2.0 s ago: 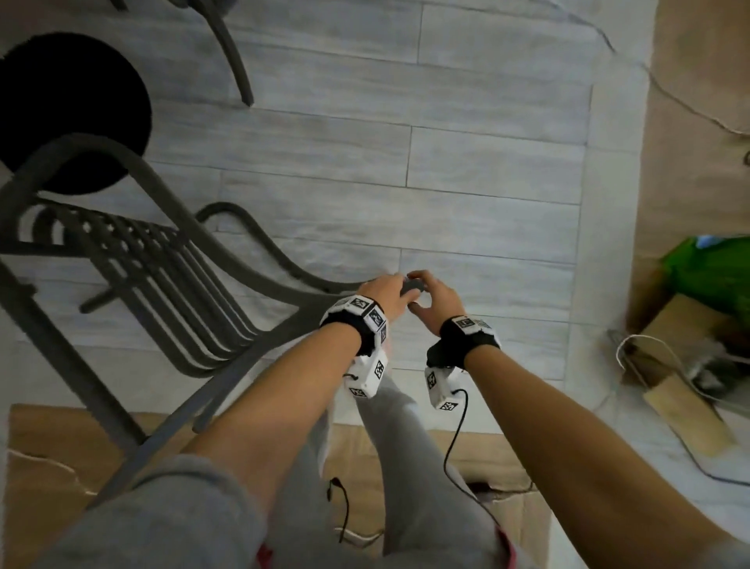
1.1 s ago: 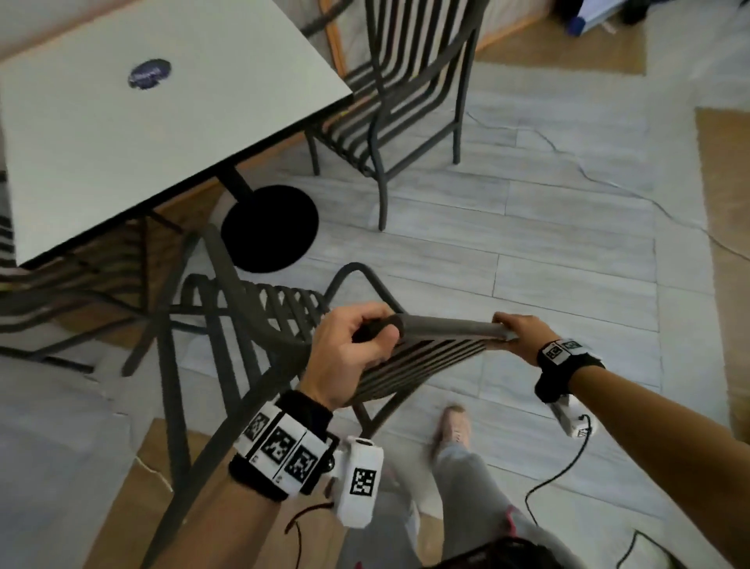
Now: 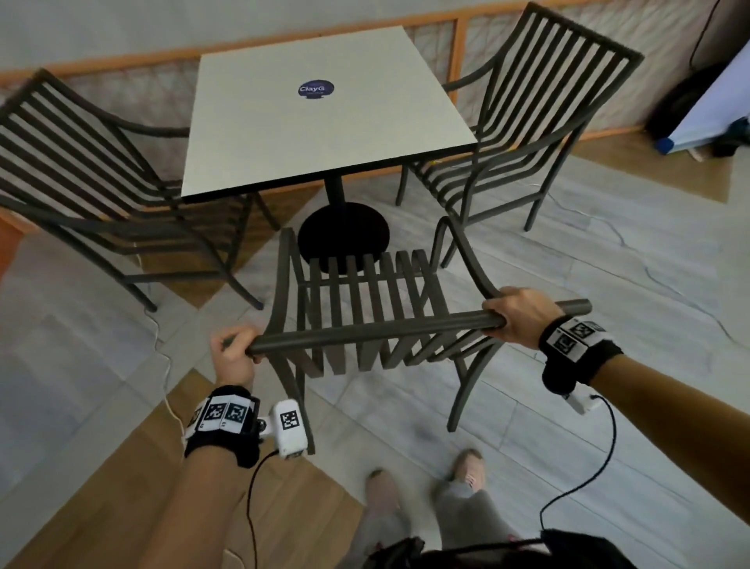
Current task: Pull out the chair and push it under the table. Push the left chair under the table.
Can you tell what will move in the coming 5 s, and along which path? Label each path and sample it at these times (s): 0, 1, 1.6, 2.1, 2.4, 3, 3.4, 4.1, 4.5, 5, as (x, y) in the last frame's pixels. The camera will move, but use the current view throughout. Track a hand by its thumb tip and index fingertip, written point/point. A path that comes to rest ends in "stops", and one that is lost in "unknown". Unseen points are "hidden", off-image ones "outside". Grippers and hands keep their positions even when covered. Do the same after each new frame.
dark slatted metal armchair: (375, 323) (363, 338) (351, 282) (345, 242) (342, 238) (346, 259) stops
dark slatted metal armchair: (129, 205) (129, 205) (129, 205) (129, 205) (129, 205) (129, 205) (129, 205) (83, 171) (89, 171) (94, 162)
left hand: (254, 328)/(261, 326) (288, 395)/(257, 410) (281, 307)/(252, 325) (283, 248)/(261, 266) (280, 236)/(256, 257) (230, 251)/(220, 243) (110, 247)/(104, 238) (101, 240)/(113, 217) (109, 240)/(122, 224) (117, 222)/(130, 216)
right hand: (485, 329)/(492, 320) (457, 367)/(442, 365) (418, 285)/(420, 286) (412, 226)/(412, 230) (403, 222)/(408, 224) (275, 226)/(273, 220) (121, 226)/(124, 223) (156, 230)/(150, 221) (188, 230)/(184, 217) (196, 217)/(191, 204)

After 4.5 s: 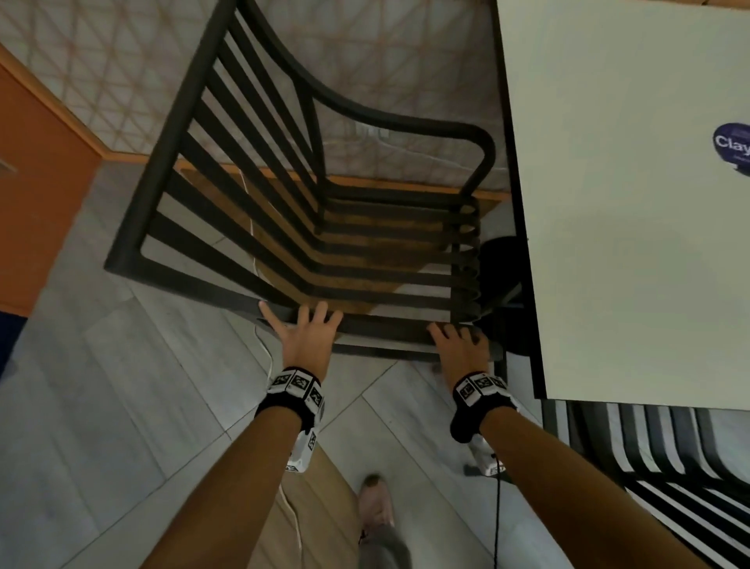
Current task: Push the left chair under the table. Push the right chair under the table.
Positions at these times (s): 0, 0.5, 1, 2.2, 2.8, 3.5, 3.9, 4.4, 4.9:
dark slatted metal armchair: (316, 229) (330, 216) (336, 212) (545, 318) stops
left hand: (316, 354)/(335, 322) (332, 322)/(349, 308) (335, 325)/(351, 314) outside outside outside outside outside outside
right hand: (441, 360)/(430, 325) (455, 335)/(443, 302) (456, 333)/(446, 308) outside outside outside outside outside outside

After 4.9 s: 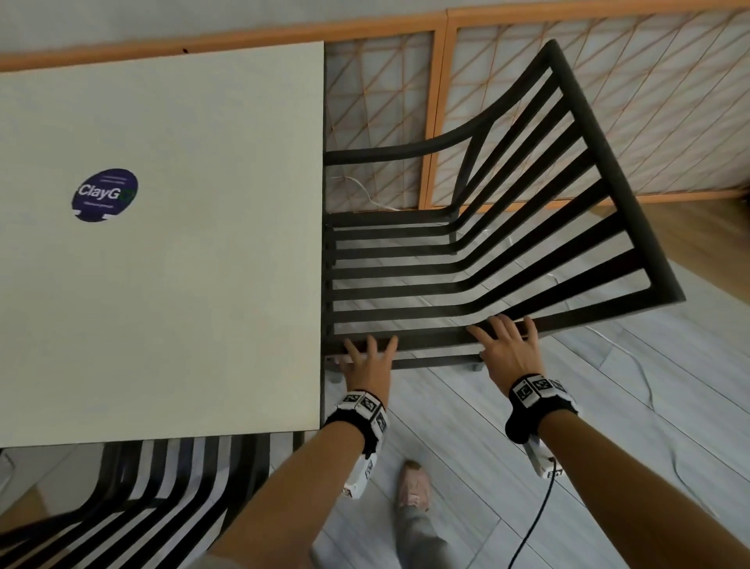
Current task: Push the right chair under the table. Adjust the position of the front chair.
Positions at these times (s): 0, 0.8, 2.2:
dark slatted metal armchair: (158, 499) (179, 464) (183, 439)
dark slatted metal armchair: (463, 252) (407, 327) (407, 327)
left hand: (374, 374)/(391, 337) outside outside
right hand: (483, 360)/(472, 328) outside outside

